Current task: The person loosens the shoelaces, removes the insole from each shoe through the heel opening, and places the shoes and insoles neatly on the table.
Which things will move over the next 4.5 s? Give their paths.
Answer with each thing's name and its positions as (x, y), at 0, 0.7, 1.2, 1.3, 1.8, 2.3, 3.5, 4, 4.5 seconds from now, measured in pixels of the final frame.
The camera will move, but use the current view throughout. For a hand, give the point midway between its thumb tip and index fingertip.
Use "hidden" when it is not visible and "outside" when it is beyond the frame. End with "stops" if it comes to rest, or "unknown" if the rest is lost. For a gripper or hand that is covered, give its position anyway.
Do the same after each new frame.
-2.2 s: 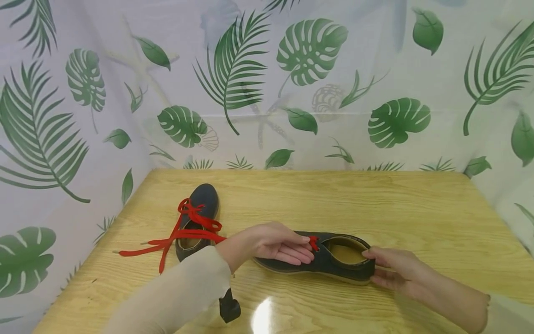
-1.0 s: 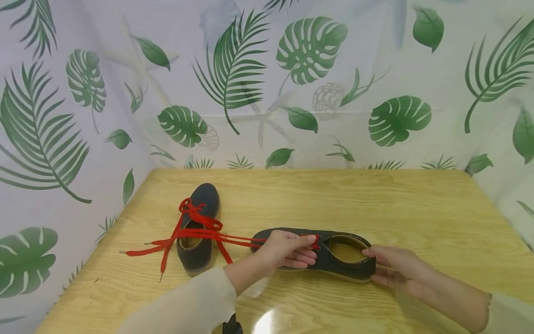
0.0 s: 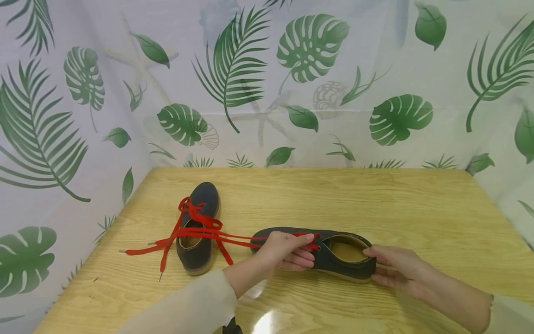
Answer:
red shoelace: (242, 240) (244, 240) (244, 241) (245, 241) (247, 238) (250, 232) (251, 203) (241, 210) (235, 221)
left hand: (318, 237) (306, 234) (309, 230) (307, 230) (304, 224) (293, 212) (261, 193) (228, 190) (196, 194)

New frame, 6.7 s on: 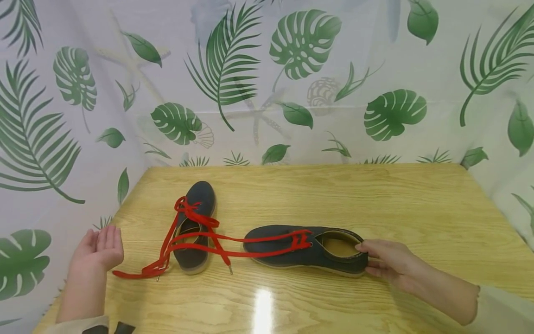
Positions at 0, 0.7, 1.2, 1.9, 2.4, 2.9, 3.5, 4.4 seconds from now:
left hand: (117, 220) (162, 202) (208, 188) (279, 197) (303, 228) (305, 234) unknown
right hand: (356, 240) (356, 238) (356, 239) (356, 239) (356, 239) (355, 239) (342, 224) (331, 242)

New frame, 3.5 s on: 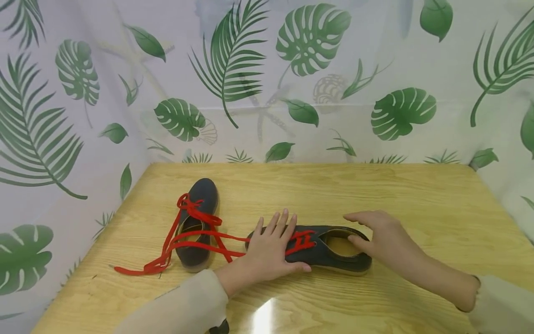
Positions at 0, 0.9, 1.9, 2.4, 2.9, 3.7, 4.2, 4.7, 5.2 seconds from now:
tan insole: (340, 245) hidden (338, 248) (344, 246) (343, 242) (342, 236) (354, 233) (361, 234) (360, 233)
right hand: (347, 225) (336, 243) (337, 239) (333, 234) (339, 228) (350, 226) (370, 220) (375, 221) (360, 241)

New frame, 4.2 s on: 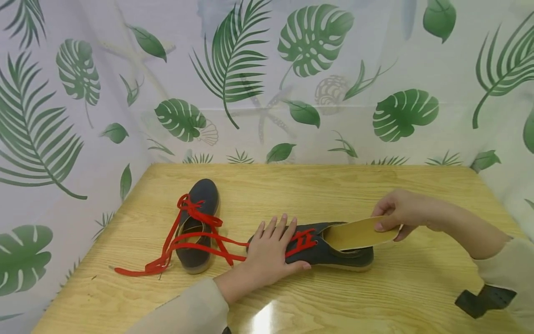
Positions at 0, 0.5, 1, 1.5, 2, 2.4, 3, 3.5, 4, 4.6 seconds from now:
tan insole: (355, 235) (362, 236) (361, 235) (366, 235) (372, 234) (375, 233) (390, 231) (417, 231) (455, 234) (451, 248)
right hand: (372, 222) (377, 223) (362, 243) (373, 238) (394, 236) (366, 229) (367, 233) (411, 231) (452, 232) (442, 244)

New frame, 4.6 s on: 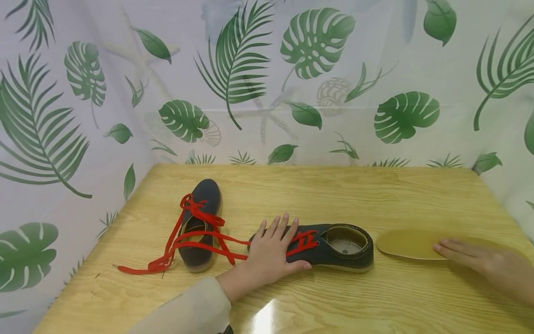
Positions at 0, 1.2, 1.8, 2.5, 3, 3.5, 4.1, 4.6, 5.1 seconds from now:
navy shoe with red laces: (311, 247) (311, 247) (311, 247) (311, 247) (311, 247) (310, 241) (309, 230) (313, 217) (318, 208)
tan insole: (451, 247) (442, 245) (427, 251) stops
left hand: (309, 235) (314, 235) (323, 239) (336, 258) (342, 248) (345, 239) (336, 232) (327, 226) (327, 212)
right hand: (443, 245) (426, 237) (407, 216) (376, 216) (354, 220) (347, 218) (344, 214) (347, 210) (349, 204)

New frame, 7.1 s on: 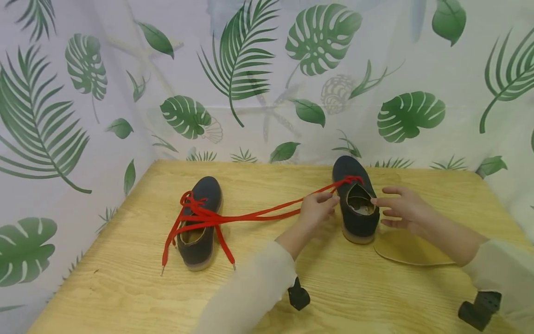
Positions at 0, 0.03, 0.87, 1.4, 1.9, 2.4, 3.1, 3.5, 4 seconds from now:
navy shoe with red laces: (199, 222) (199, 222) (199, 222) (199, 222) (201, 224) (199, 226) (202, 233) (209, 239) (225, 246)
left hand: (340, 194) (338, 193) (278, 191) (235, 188) (221, 193) (219, 201) (220, 196) (219, 203) (224, 220)
right hand: (376, 192) (376, 190) (324, 201) (286, 216) (233, 235) (218, 236) (229, 235) (244, 234) (268, 233)

